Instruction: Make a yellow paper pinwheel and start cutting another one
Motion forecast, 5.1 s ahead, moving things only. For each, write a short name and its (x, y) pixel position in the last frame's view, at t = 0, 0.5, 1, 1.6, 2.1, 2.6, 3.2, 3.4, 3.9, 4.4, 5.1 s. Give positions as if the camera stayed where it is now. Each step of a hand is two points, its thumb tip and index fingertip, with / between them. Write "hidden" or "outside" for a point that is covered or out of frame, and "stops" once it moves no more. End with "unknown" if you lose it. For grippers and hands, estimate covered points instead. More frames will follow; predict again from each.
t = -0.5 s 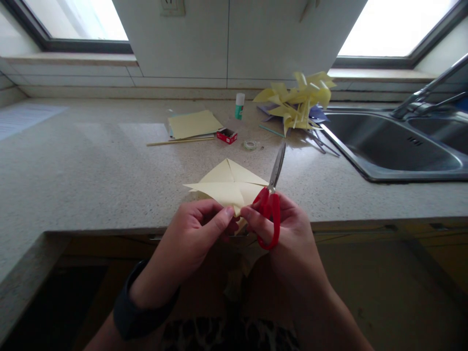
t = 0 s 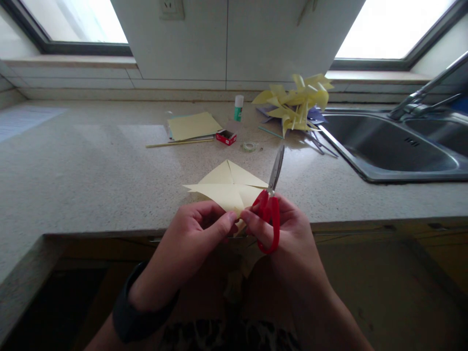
yellow paper square with diagonal cuts: (230, 187) (230, 189) (229, 182) (229, 183) (229, 184) (227, 183) (226, 183) (223, 181) (218, 180) stops
red-handled scissors: (270, 198) (271, 208) (271, 246) (268, 243) (268, 242) (267, 242) (266, 241) (263, 245) (248, 250) (246, 252) (244, 251)
left hand: (240, 213)/(238, 230) (237, 211)/(234, 227) (233, 198)/(231, 212) (232, 199)/(232, 213) (233, 200)/(232, 214) (233, 198)/(232, 212) (232, 197)/(232, 211) (231, 197)/(231, 210) (223, 196)/(225, 215) stops
right hand: (241, 214)/(254, 213) (252, 225)/(264, 229) (264, 257)/(284, 264) (259, 252)/(280, 260) (259, 252)/(280, 259) (258, 253)/(280, 261) (258, 253)/(278, 261) (253, 257)/(271, 265) (231, 263)/(254, 271) (228, 264)/(250, 274) (226, 260)/(246, 271)

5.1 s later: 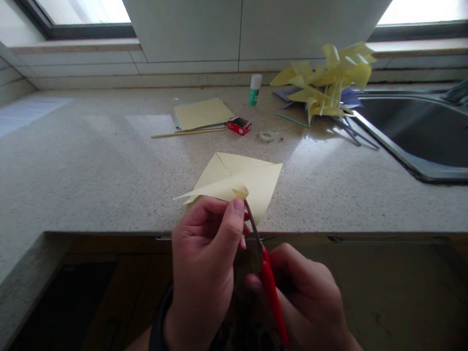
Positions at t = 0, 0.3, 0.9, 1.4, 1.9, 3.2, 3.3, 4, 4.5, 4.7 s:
yellow paper square with diagonal cuts: (233, 178) (230, 180) (230, 182) (243, 198) (247, 202) (246, 206) (246, 206) (232, 213) (236, 215) (241, 213)
red-handled scissors: (266, 267) (273, 270) (311, 241) (300, 214) (303, 223) (316, 249) (316, 248) (283, 265) (328, 256) (327, 257)
left hand: (240, 198)/(241, 225) (239, 198)/(238, 222) (234, 198)/(238, 217) (250, 236)/(253, 250) (251, 237)/(251, 253) (242, 272)/(243, 252) (239, 268)/(239, 253) (238, 264)/(243, 254) (236, 262)/(225, 265) (231, 256)/(219, 264)
right hand: (244, 279)/(269, 293) (256, 287)/(281, 300) (298, 254)/(296, 274) (265, 228)/(267, 226) (259, 261)/(266, 229) (275, 245)/(284, 243) (274, 245)/(283, 243) (248, 262)/(252, 253) (293, 252)/(296, 257) (288, 254)/(295, 259)

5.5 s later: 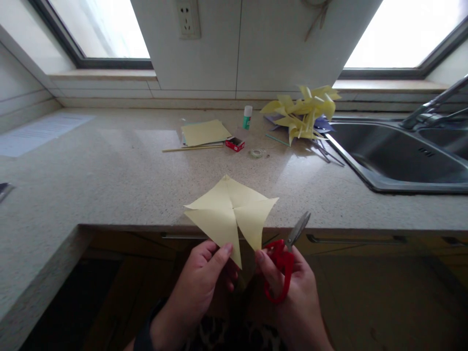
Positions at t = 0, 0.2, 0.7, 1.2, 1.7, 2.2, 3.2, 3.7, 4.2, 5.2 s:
yellow paper square with diagonal cuts: (233, 210) (235, 210) (239, 208) (241, 209) (242, 208) (240, 207) (242, 207) (240, 205) (238, 206) (241, 201)
red-handled scissors: (284, 252) (317, 250) (272, 254) (275, 257) (272, 243) (270, 241) (271, 235) (273, 234) (272, 235) (272, 227)
left hand: (238, 242)/(237, 257) (240, 242)/(237, 257) (239, 238)/(237, 254) (238, 238)/(239, 253) (242, 239)/(243, 251) (243, 237)/(244, 249) (245, 246)/(243, 254) (246, 247)/(242, 256) (246, 247)/(240, 258) (244, 237)/(240, 251)
right hand: (255, 254)/(263, 254) (275, 247)/(287, 250) (246, 257)/(254, 248) (245, 269)/(258, 254) (241, 258)/(255, 245) (241, 259)/(254, 244) (242, 251)/(255, 244) (242, 249)/(255, 242) (242, 249)/(255, 243) (244, 241)/(255, 236)

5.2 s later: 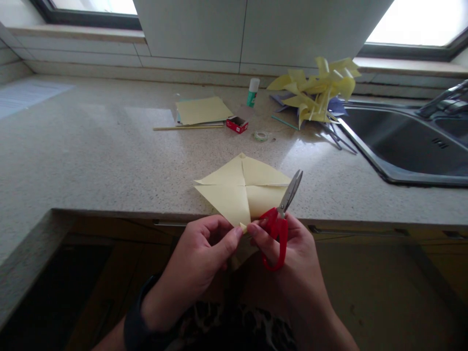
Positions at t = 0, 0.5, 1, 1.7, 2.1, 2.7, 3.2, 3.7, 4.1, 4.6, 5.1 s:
yellow paper square with diagonal cuts: (244, 187) (247, 185) (239, 182) (239, 183) (240, 184) (239, 185) (239, 186) (230, 183) (226, 182) stops
red-handled scissors: (280, 218) (282, 215) (278, 256) (275, 267) (275, 267) (275, 268) (276, 268) (269, 271) (259, 271) stops
left hand: (246, 228)/(241, 243) (248, 228)/(243, 240) (244, 217)/(234, 234) (242, 217)/(235, 230) (241, 218)/(234, 233) (241, 218)/(232, 233) (241, 219)/(234, 234) (237, 211)/(235, 229) (236, 211)/(234, 229) (237, 212)/(233, 232) (236, 211)/(232, 233)
right hand: (246, 233)/(259, 227) (249, 223)/(260, 225) (262, 279)/(282, 274) (259, 286)/(281, 286) (258, 288)/(281, 286) (258, 290)/(282, 288) (259, 290)/(282, 288) (246, 284)/(270, 289) (237, 278)/(259, 291) (236, 278)/(259, 291) (233, 281)/(258, 293)

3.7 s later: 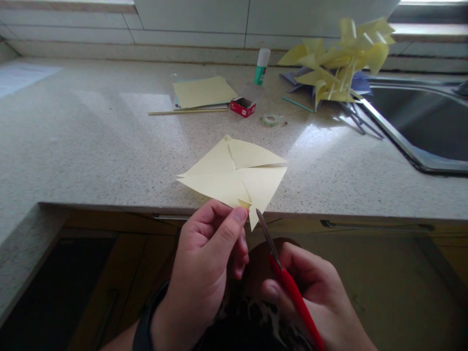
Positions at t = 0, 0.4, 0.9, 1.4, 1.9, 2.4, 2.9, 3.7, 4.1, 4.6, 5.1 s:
yellow paper square with diagonal cuts: (237, 173) (232, 172) (232, 172) (231, 174) (233, 175) (237, 174) (242, 175) (254, 176) (250, 183) (245, 185) (239, 181)
red-handled scissors: (283, 274) (271, 274) (270, 272) (270, 273) (275, 269) (292, 269) (300, 230) (297, 221) (315, 225) (333, 219) (315, 218)
left hand: (246, 206)/(243, 228) (245, 206)/(242, 227) (246, 207)/(241, 231) (245, 206)/(241, 232) (241, 209)/(234, 234) (237, 205)/(235, 227) (246, 212)/(241, 226) (244, 219)/(243, 244) (230, 215)/(229, 235) (212, 210)/(210, 231) (198, 195)/(192, 213)
right hand: (257, 290)/(283, 294) (246, 283)/(271, 295) (244, 282)/(270, 295) (242, 286)/(270, 298) (258, 273)/(288, 294) (267, 283)/(295, 296) (271, 237)/(281, 252) (251, 243)/(268, 236) (284, 232)/(288, 227) (298, 220)/(303, 219) (279, 223)/(290, 227)

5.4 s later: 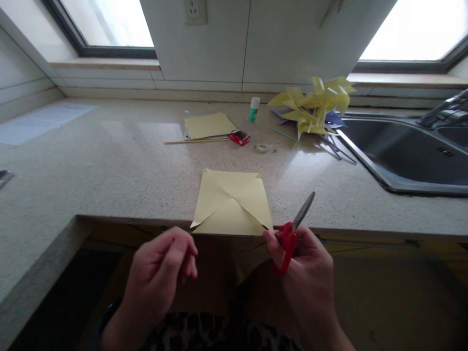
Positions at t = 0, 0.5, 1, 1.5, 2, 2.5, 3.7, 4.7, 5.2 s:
yellow paper square with diagonal cuts: (232, 200) (228, 205) (233, 205) (233, 206) (234, 203) (232, 204) (236, 208) stops
red-handled scissors: (291, 233) (278, 249) (301, 246) (277, 241) (274, 251) (276, 238) (274, 234) stops
left hand: (188, 231)/(196, 255) (242, 243)/(246, 254) (237, 240)/(234, 259) (235, 240)/(230, 260) (240, 237)/(238, 255) (244, 243)/(250, 244) (242, 247)/(242, 270) (244, 250)/(249, 250) (245, 249)/(248, 251)
right hand: (263, 234)/(273, 238) (245, 259)/(262, 261) (263, 246)/(278, 257) (249, 245)/(267, 254) (241, 263)/(253, 249) (242, 258)/(257, 246) stops

